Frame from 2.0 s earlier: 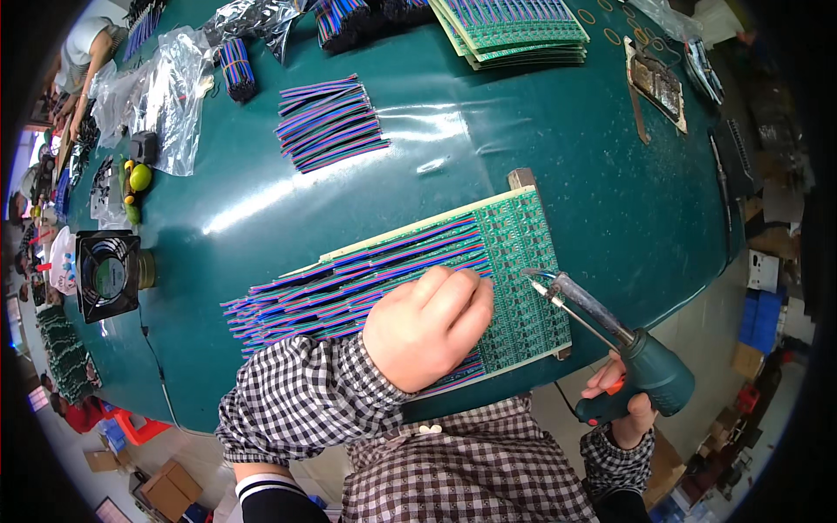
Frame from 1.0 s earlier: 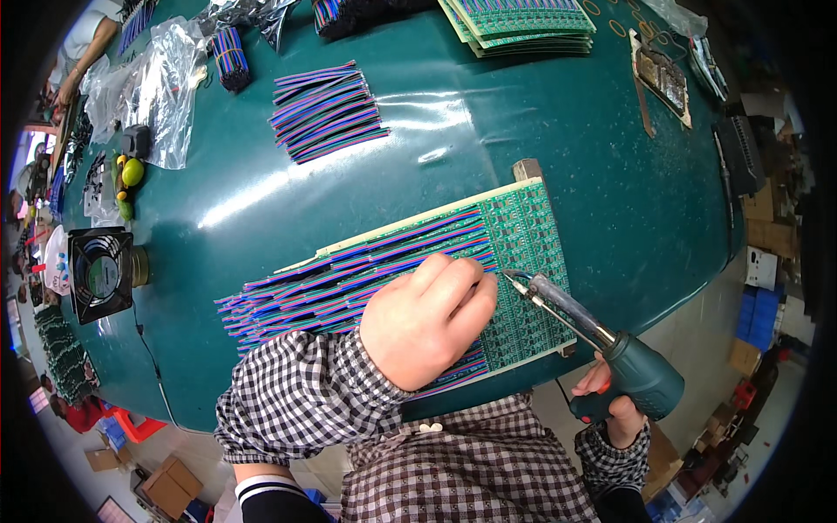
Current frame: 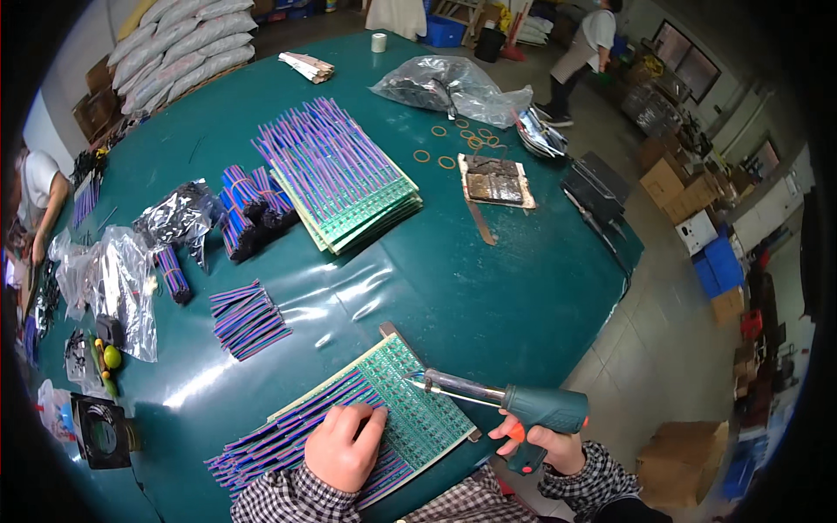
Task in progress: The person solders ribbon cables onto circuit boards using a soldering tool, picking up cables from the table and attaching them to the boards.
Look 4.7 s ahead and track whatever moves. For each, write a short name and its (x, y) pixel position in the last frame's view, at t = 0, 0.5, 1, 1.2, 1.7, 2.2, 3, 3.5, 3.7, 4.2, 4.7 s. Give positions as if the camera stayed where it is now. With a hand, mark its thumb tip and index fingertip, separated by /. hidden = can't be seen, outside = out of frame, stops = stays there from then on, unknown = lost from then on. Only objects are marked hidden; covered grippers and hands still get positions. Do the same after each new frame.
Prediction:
teal soldering gun: (523, 403) (547, 395) (547, 406) (547, 405) (528, 408) (546, 406) (543, 415) (539, 417) (535, 417) (535, 421) (529, 409)
right hand: (524, 431)/(504, 406) (555, 426)/(520, 401) (559, 439)/(519, 415) (555, 441)/(520, 414) (527, 437)/(506, 413) (552, 438)/(516, 420) (546, 453)/(516, 420) (537, 460)/(511, 422) (535, 459)/(510, 422) (534, 462)/(509, 426) (534, 439)/(511, 417)

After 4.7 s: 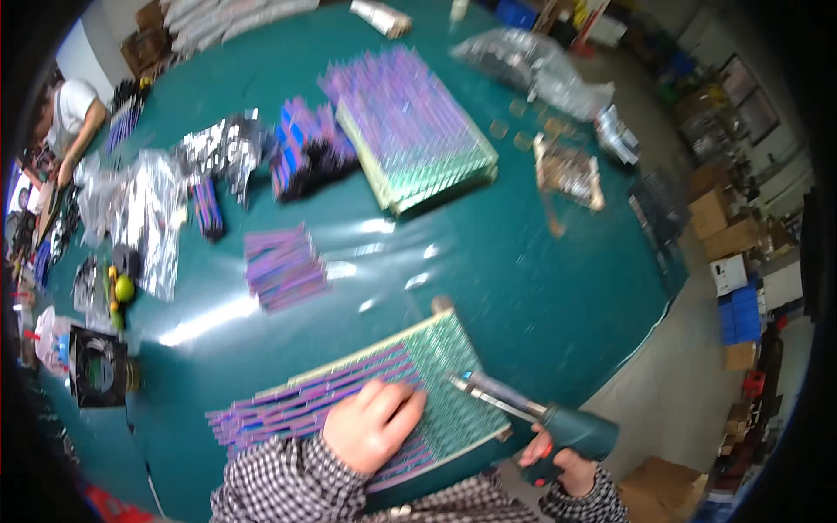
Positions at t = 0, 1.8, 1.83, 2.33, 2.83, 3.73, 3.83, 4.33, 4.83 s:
teal soldering gun: (560, 422) (563, 439) (563, 439) (561, 439) (570, 437) (566, 441) (565, 441) (571, 440) (582, 407)
multicolored ribbon cable: hidden (426, 390) (426, 390) (427, 391) (429, 390) (428, 391) (428, 391) (429, 391) (407, 403)
left hand: (407, 417)/(425, 395) (412, 431)/(422, 397) (412, 430)/(424, 397) (412, 433)/(423, 398) (414, 431)/(422, 398) (409, 426)/(423, 397) (410, 426)/(424, 396) (415, 421)/(422, 399) (402, 424)/(418, 396)
right hand: (559, 456)/(538, 425) (549, 482)/(540, 445) (549, 482)/(539, 444) (544, 485)/(537, 442) (559, 480)/(539, 431) (553, 487)/(538, 436) (550, 487)/(539, 438) (558, 485)/(540, 435) (585, 443)/(551, 409)

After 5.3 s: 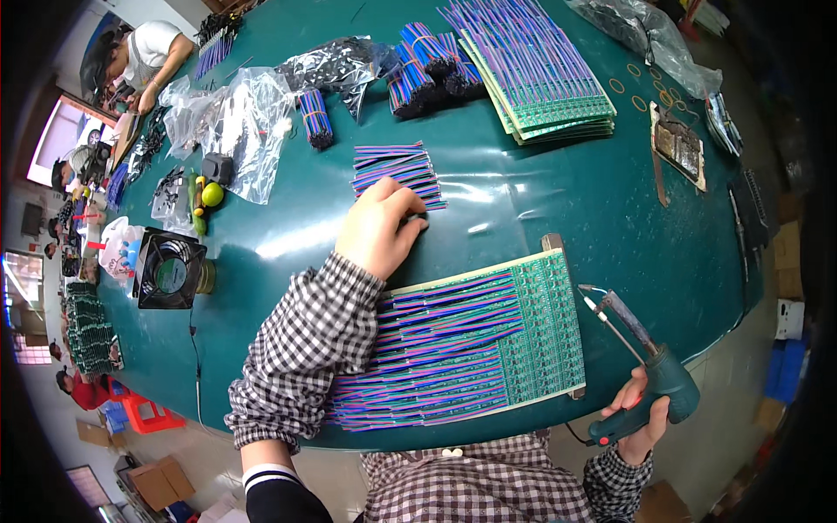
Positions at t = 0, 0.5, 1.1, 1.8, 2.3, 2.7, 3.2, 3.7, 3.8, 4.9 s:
teal soldering gun: (664, 369) (661, 368) (655, 372) (654, 394) (636, 410) (631, 413) (623, 412) (629, 412) (629, 412) (622, 415)
multicolored ribbon cable: (430, 208) (440, 233) (523, 335) (516, 330) stops
left hand: (421, 221)/(417, 213) (424, 234)/(418, 228) (503, 346)/(518, 331) (493, 366)/(514, 336) (493, 364)/(517, 337) (494, 363)/(515, 339) (495, 363)/(514, 337) (496, 362)/(517, 336) (495, 359)/(518, 336) (497, 369)/(514, 337)
right hand: (666, 399)/(634, 365) (661, 397)/(629, 365) (657, 409)/(625, 369) (652, 429)/(625, 390) (617, 455)/(606, 400) (609, 458)/(603, 402) (596, 455)/(602, 412) (607, 458)/(604, 404) (609, 457)/(606, 403) (594, 458)/(601, 412)

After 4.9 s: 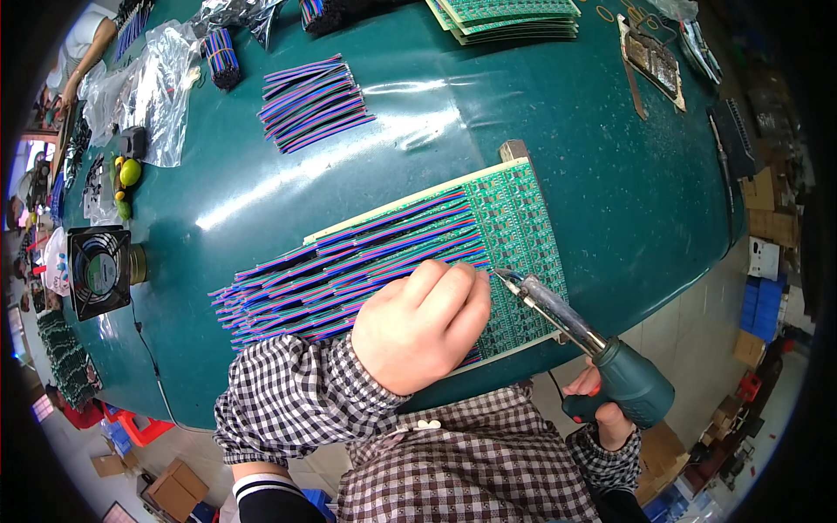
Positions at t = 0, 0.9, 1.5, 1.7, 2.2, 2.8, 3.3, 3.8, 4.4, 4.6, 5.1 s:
teal soldering gun: (619, 361) (624, 361) (620, 363) (618, 363) (616, 364) (623, 365) (617, 365) (623, 366) (660, 330) (656, 316) (655, 318)
multicolored ribbon cable: (483, 268) (483, 268) (483, 268) (484, 268) (482, 270) (482, 269) (483, 269) (484, 270) (432, 293) stops
multicolored ribbon cable: hidden hidden hidden hidden hidden hidden hidden hidden (326, 132) (351, 128) (373, 158)
left hand: (462, 319)/(479, 277) (463, 317)/(477, 278) (462, 317)/(476, 275) (463, 319)/(477, 277) (462, 320)/(477, 276) (462, 319)/(478, 275) (462, 313)/(475, 277) (463, 314)/(476, 277) (405, 257)/(431, 227) (334, 144)/(334, 131) (359, 160)/(352, 148)
right hand: (593, 416)/(592, 357) (605, 417)/(595, 347) (599, 418)/(589, 351) (597, 418)/(588, 352) (593, 416)/(589, 366) (600, 420)/(593, 348) (591, 419)/(591, 364) (598, 424)/(587, 354) (658, 373)/(620, 318) (661, 363)/(619, 310) (656, 366)/(617, 312)

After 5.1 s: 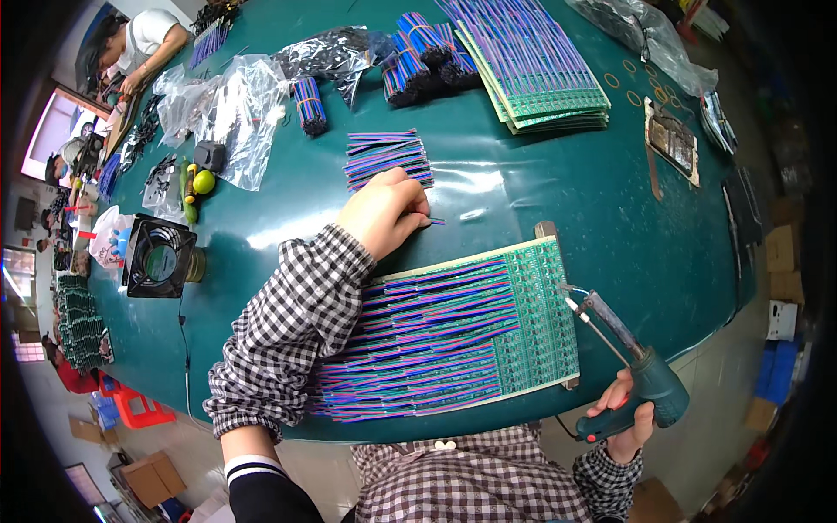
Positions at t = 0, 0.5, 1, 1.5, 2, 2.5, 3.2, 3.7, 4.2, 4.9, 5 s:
teal soldering gun: (651, 370) (655, 385) (649, 396) (645, 402) (640, 409) (619, 415) (611, 413) (609, 403) (621, 394) (625, 409) (621, 412)
multicolored ribbon cable: (434, 221) (485, 277) (517, 327) (516, 336) (514, 328) (514, 327) (513, 326) (512, 335) (516, 331) stops
left hand: (421, 220)/(416, 210) (454, 284)/(468, 268) (489, 362)/(512, 323) (490, 349)/(512, 337) (496, 364)/(509, 335) (496, 363)/(509, 334) (495, 365)/(508, 334) (485, 367)/(509, 338) (492, 360)/(512, 332) (491, 361)/(513, 328) (494, 361)/(509, 335)
right hand: (648, 410)/(620, 366) (652, 420)/(624, 378) (642, 437)/(620, 390) unknown

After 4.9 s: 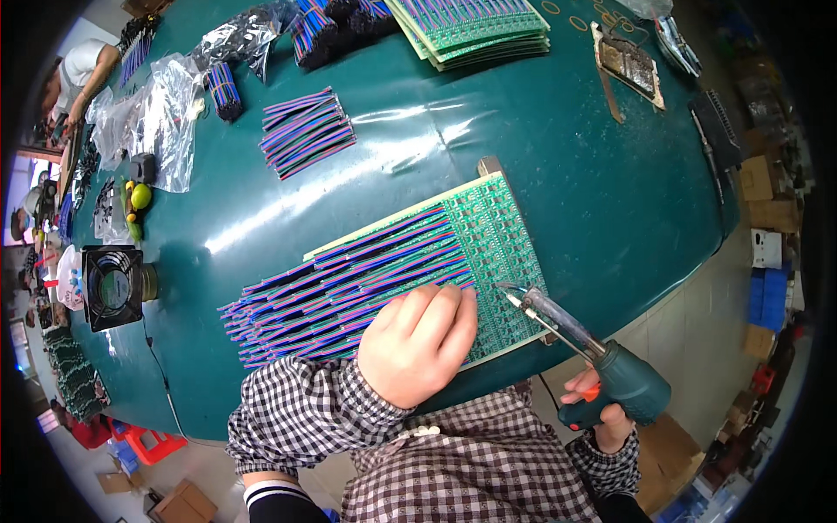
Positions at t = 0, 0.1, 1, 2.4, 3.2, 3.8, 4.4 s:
teal soldering gun: (617, 363) (614, 367) (602, 373) (611, 375) stops
right hand: (610, 416)/(583, 362) (604, 419)/(581, 363) (573, 429)/(573, 377) (583, 431)/(586, 370) (577, 428)/(581, 371) (581, 430)/(587, 368) (579, 430)/(595, 366)

